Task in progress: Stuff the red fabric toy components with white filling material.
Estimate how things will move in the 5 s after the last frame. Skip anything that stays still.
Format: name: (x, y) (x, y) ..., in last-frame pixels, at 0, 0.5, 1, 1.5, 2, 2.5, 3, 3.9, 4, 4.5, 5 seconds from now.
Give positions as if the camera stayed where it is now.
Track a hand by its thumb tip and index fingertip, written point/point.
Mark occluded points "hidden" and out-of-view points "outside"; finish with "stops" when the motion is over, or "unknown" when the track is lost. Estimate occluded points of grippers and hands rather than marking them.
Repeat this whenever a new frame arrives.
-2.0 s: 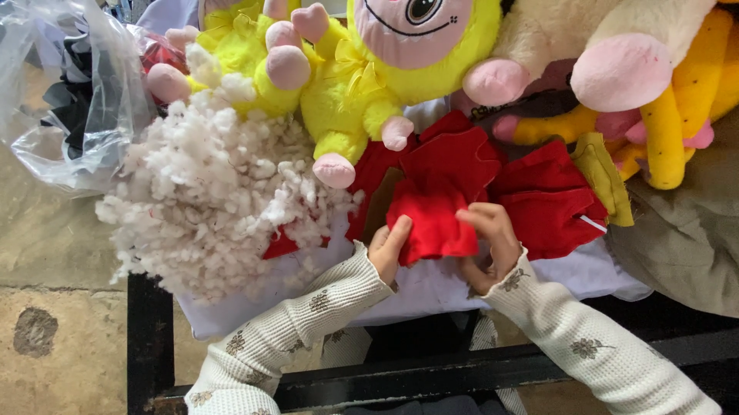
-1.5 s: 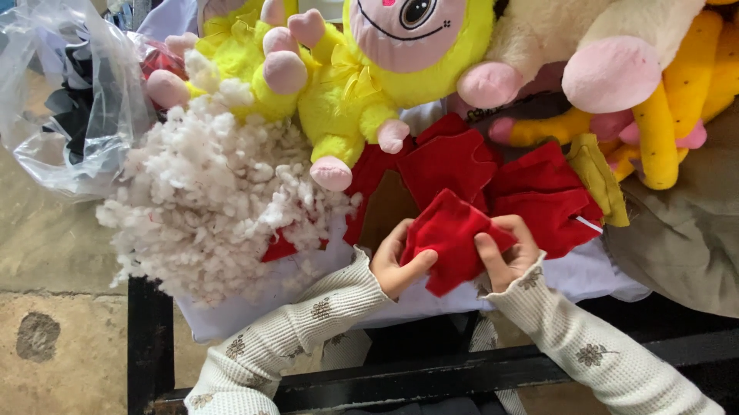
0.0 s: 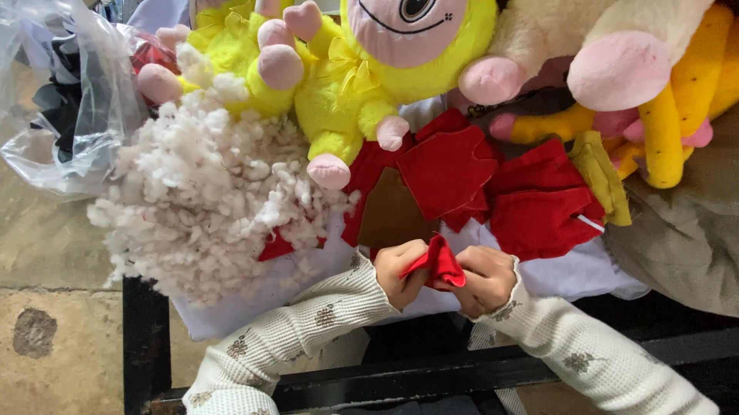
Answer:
red stuffed fabric toy body: (438, 263) (435, 228) (443, 227) (436, 225) (443, 203) (445, 216) (446, 224) (448, 254) (447, 251) (439, 239) (445, 246)
left hand: (430, 260)/(430, 268) (414, 223)/(413, 216) (418, 222)/(422, 219) (437, 236)/(432, 231) (430, 231)/(423, 224) (441, 241)/(436, 245) (443, 248)/(443, 253) (450, 252)/(440, 254) (447, 247)/(441, 249) (420, 219)/(423, 243) (434, 233)/(426, 252)
right hand: (437, 280)/(447, 283) (458, 243)/(464, 241) (444, 246)/(449, 229) (462, 233)/(467, 240) (456, 226)/(460, 211) (454, 230)/(457, 245) (451, 238)/(453, 232) (442, 248)/(443, 251) (440, 243)/(444, 244) (435, 261)/(441, 273) (422, 245)/(442, 245)

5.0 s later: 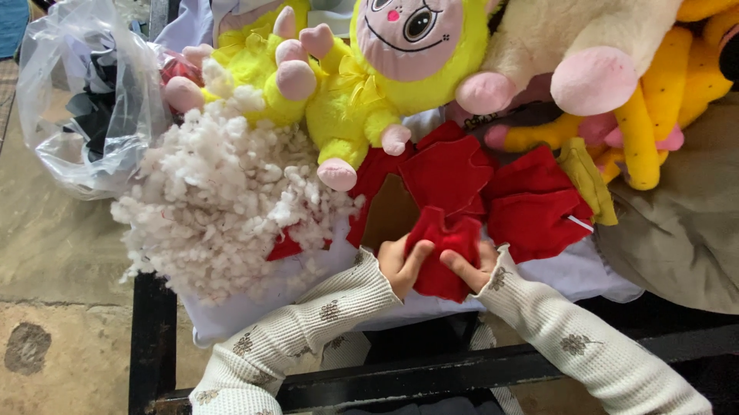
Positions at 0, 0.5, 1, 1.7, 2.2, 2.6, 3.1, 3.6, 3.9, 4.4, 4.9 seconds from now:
red stuffed fabric toy body: (445, 254) (439, 237) (440, 235) (446, 260) (463, 215) (597, 220) (449, 218) (458, 229) (449, 248) (440, 266) (439, 274)
left hand: (434, 240)/(426, 259) (432, 235)/(426, 253) (443, 246)/(433, 250) (435, 238)/(431, 262) (405, 222)/(414, 211) (420, 224)/(423, 214) (429, 226)/(417, 199) (430, 258)/(430, 215) (449, 247)/(436, 248) (437, 238)/(442, 240) (440, 241)/(444, 243)
right hand: (423, 253)/(441, 255) (434, 244)/(440, 247) (435, 242)/(440, 249) (452, 241)/(459, 273) (474, 218)/(498, 193) (598, 223)/(591, 202) (491, 223)/(476, 189) (471, 231)/(463, 231) (442, 241)/(443, 236) (428, 253)/(434, 255) (444, 250)/(438, 254)

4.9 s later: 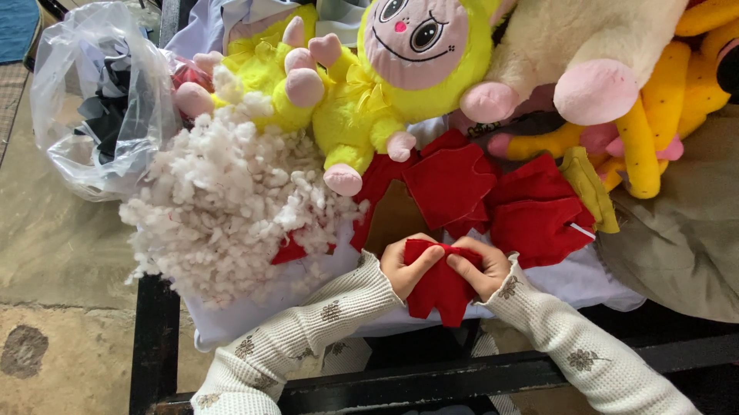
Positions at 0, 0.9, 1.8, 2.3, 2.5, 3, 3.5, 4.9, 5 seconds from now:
red stuffed fabric toy body: (441, 280) (448, 287) (450, 284) (448, 285) (444, 278) (442, 281) (447, 233) (446, 251) (446, 251)
left hand: (442, 248)/(446, 250) (443, 271)/(445, 268) (447, 283)/(440, 258) (444, 280)/(433, 271) (435, 266)/(427, 261) (445, 260)/(440, 256) (422, 233)/(416, 228) (410, 239)/(417, 262) (412, 239)/(418, 265)
right hand: (446, 256)/(440, 261) (454, 250)/(447, 261) (467, 265)/(462, 263) (464, 267)/(461, 265) (451, 270)/(449, 255) (448, 260)/(446, 265) (476, 227)/(472, 216) (442, 256)/(457, 275) (447, 258)/(462, 275)

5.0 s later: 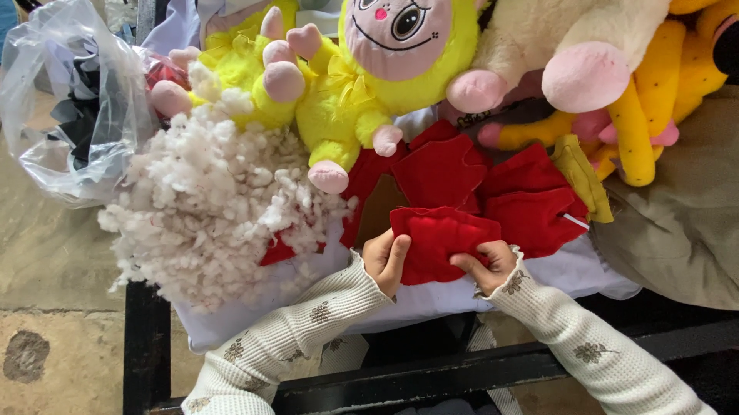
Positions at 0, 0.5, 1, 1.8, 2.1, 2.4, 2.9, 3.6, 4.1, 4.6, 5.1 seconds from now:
red stuffed fabric toy body: (440, 243) (437, 239) (442, 248) (443, 245) (445, 250) (445, 246) (442, 261) (448, 279) (439, 254) (442, 264) (439, 240)
left hand: (404, 233)/(412, 258) (401, 230)/(411, 255) (403, 239)/(413, 264) (411, 235)/(415, 264) (413, 238)/(412, 264) (414, 231)/(416, 253) (428, 235)/(437, 256) (441, 259)/(439, 275) (427, 233)/(441, 243) (432, 235)/(436, 256) (416, 225)/(423, 241)
right hand: (442, 250)/(457, 267) (428, 255)/(440, 232) (420, 261)/(433, 243) (461, 220)/(463, 228) (469, 221)/(473, 244) (480, 205)/(450, 207) (449, 226)/(453, 247) (441, 256)/(450, 264) (441, 255)/(440, 226) (438, 263)/(433, 240) (433, 253)/(439, 241)

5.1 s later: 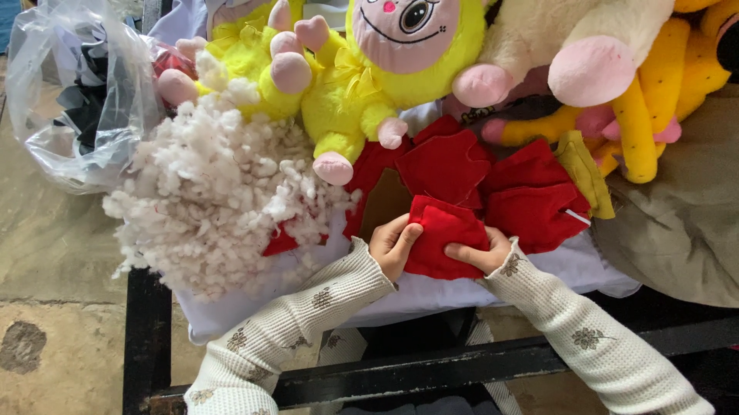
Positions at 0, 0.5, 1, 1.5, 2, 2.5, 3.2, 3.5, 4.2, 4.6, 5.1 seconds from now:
red stuffed fabric toy body: (445, 239) (445, 235) (435, 220) (436, 219) (453, 246) (532, 190) (530, 212) (528, 212) (495, 231) (510, 225) (493, 227)
red fabric stack with white tag: (536, 197) (536, 197) (536, 197) (536, 197) (536, 197) (536, 197) (543, 197) (540, 198) (505, 231) (521, 220) (502, 225)
left hand: (422, 222)/(428, 239) (420, 222)/(419, 239) (399, 209)/(406, 226) (397, 210)/(405, 225) (425, 244)/(418, 253) (410, 218)/(423, 223) (421, 221)/(429, 226) stops
right hand: (438, 251)/(444, 240) (454, 224)/(450, 232) (500, 197)/(481, 201) (450, 240)/(451, 245) (444, 251)/(435, 221) (539, 230)/(512, 196) (534, 217)/(548, 204) (527, 209)/(541, 203) (493, 242)/(508, 211) (507, 223)/(535, 202) (491, 241)/(508, 211)

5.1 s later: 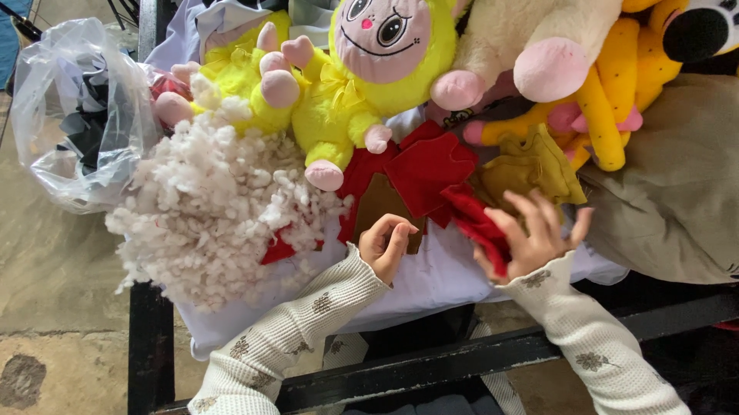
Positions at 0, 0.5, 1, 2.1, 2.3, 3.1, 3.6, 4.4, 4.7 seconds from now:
red stuffed fabric toy body: (476, 228) (461, 235) (510, 205) (534, 199) stops
red fabric stack with white tag: (482, 225) (463, 229) (511, 195) (530, 190) stops
mustard yellow fabric pieces: (531, 173) (510, 187) (546, 163) (559, 167) stops
flat red fabric cutout: (430, 172) (430, 172) (430, 172) (430, 172) (427, 175) (428, 154) (419, 159) (393, 168) (396, 166)
red fabric toy shell: (451, 208) (451, 208) (451, 208) hidden hidden (458, 171) (456, 174) (461, 194) (470, 181)
left hand: (403, 225)/(415, 232) (403, 224)/(415, 230) (404, 225)/(416, 232) (373, 220)/(371, 205) (376, 220)/(373, 206) (383, 224)/(382, 210) (385, 223)/(385, 208) (406, 223)/(378, 195) (388, 229)/(366, 205)
right hand: (474, 241)/(488, 211) (458, 248)/(461, 220) (503, 213)/(543, 189) (434, 221)/(442, 200) (415, 217)/(423, 198) (446, 209)/(452, 200) (445, 188)/(451, 188) (501, 172)/(488, 167) (507, 172)/(494, 159)

